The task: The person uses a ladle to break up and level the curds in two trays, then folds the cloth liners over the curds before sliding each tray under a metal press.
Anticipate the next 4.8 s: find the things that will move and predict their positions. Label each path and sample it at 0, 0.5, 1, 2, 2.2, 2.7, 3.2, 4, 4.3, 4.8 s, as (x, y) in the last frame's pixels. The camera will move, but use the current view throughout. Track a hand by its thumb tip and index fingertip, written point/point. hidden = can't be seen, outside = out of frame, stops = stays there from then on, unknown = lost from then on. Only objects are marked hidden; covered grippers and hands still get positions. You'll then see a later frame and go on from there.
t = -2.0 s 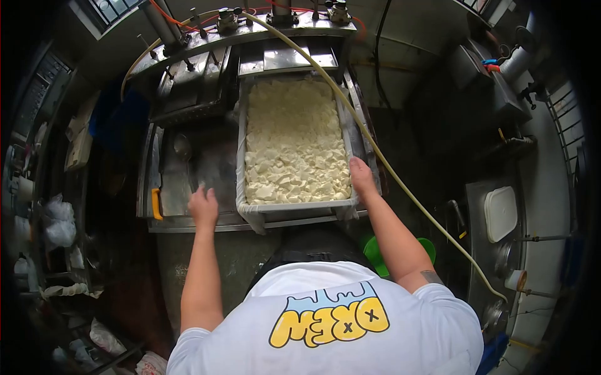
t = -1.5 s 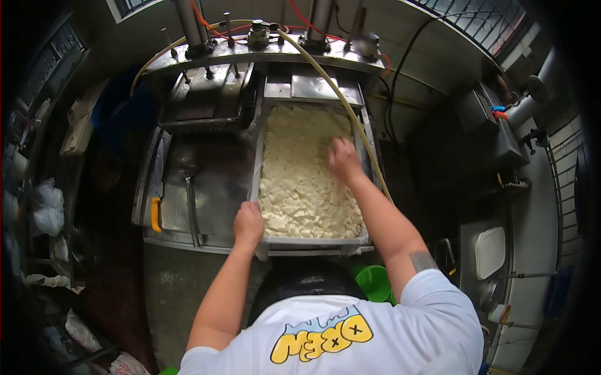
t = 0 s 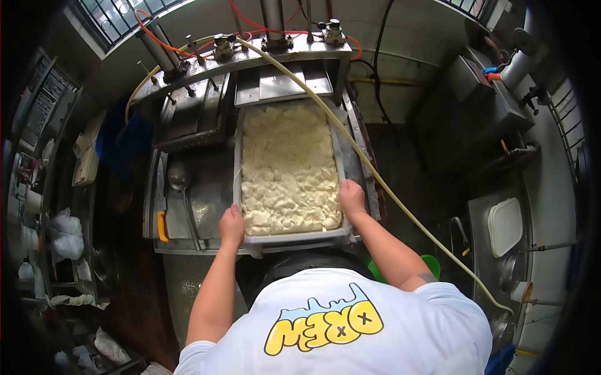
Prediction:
white cloth liner: (289, 173) (289, 173) (289, 178) (287, 174) (287, 178) (285, 173) (286, 174) (285, 175) (288, 173) (316, 175)
left hand: (234, 202)/(238, 210) (234, 199)/(237, 208) (231, 200)/(234, 210) (229, 195)/(234, 206) (229, 199)/(232, 209) (228, 198)/(233, 209) (228, 194)/(232, 205) (220, 223)/(227, 229) (219, 223)/(213, 221) (328, 197)/(330, 198)
right hand: (342, 178)/(341, 184) (341, 174)/(341, 182) (341, 180)/(341, 188) (338, 177)/(338, 184) (338, 179)/(338, 186) (338, 178)/(339, 185) (336, 172)/(337, 181) (339, 202)/(332, 207) (352, 196)/(350, 197) (352, 188)/(349, 187)

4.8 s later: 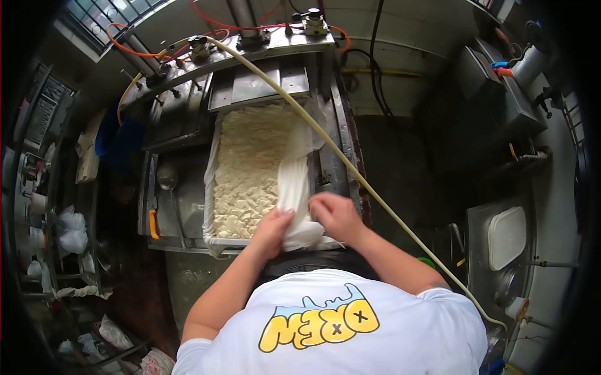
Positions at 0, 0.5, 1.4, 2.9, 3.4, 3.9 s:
white cloth liner: (286, 183) (282, 193) (238, 195) (233, 187) (236, 187) (240, 187)
left hand: (294, 209)/(298, 209) (247, 233)/(255, 230) (197, 237)/(198, 237) (190, 235)/(189, 227) (212, 227)/(208, 225) (205, 226)/(201, 226)
right hand: (314, 203)/(312, 201) (317, 118)/(320, 116) (206, 155)/(212, 149) (220, 143)/(226, 139) (217, 144)/(218, 143) (223, 142)/(227, 136)

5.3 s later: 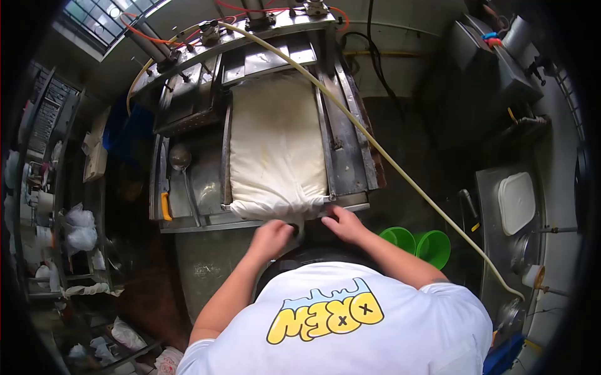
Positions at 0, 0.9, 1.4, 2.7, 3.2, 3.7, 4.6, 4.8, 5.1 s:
metal tray of curds: (276, 142) (276, 142) (280, 144) (286, 159) (287, 162) stops
white cloth liner: (277, 150) (261, 141) (272, 141) (290, 161) (282, 157) (278, 148) (283, 161) stops
left hand: (288, 225)/(284, 225) (204, 147)/(213, 147) (230, 165)/(225, 171) (235, 195)/(231, 202) (239, 97)/(230, 98) (237, 91)/(242, 93) (271, 114)/(256, 103) (247, 86)/(242, 90) (246, 82)/(245, 85)
right hand: (324, 217)/(326, 207) (314, 134)/(300, 142) (323, 156)/(330, 155) (294, 77)/(302, 74) (298, 75)/(321, 74) (286, 87)/(290, 85) (286, 115)/(293, 99) (321, 134)/(332, 125) (327, 157)/(337, 150)

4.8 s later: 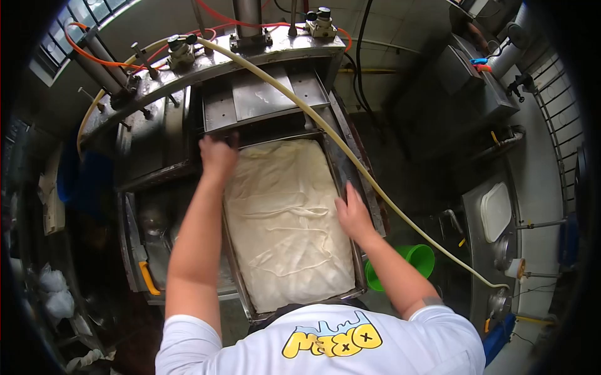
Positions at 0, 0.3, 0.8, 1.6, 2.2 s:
metal tray of curds: (286, 223) (286, 224) (291, 223) (279, 181) (272, 154)
white cloth liner: (286, 223) (286, 223) (286, 223) (276, 180) (271, 145)
left hand: (236, 132)/(227, 134) (224, 117)/(222, 120) (219, 131)/(219, 132) (209, 152)/(213, 163) (212, 88)/(216, 94)
right hand: (339, 197)/(347, 182) (346, 222)/(353, 210) (348, 219)/(351, 212) (324, 138)/(327, 144) (307, 84)/(309, 82)

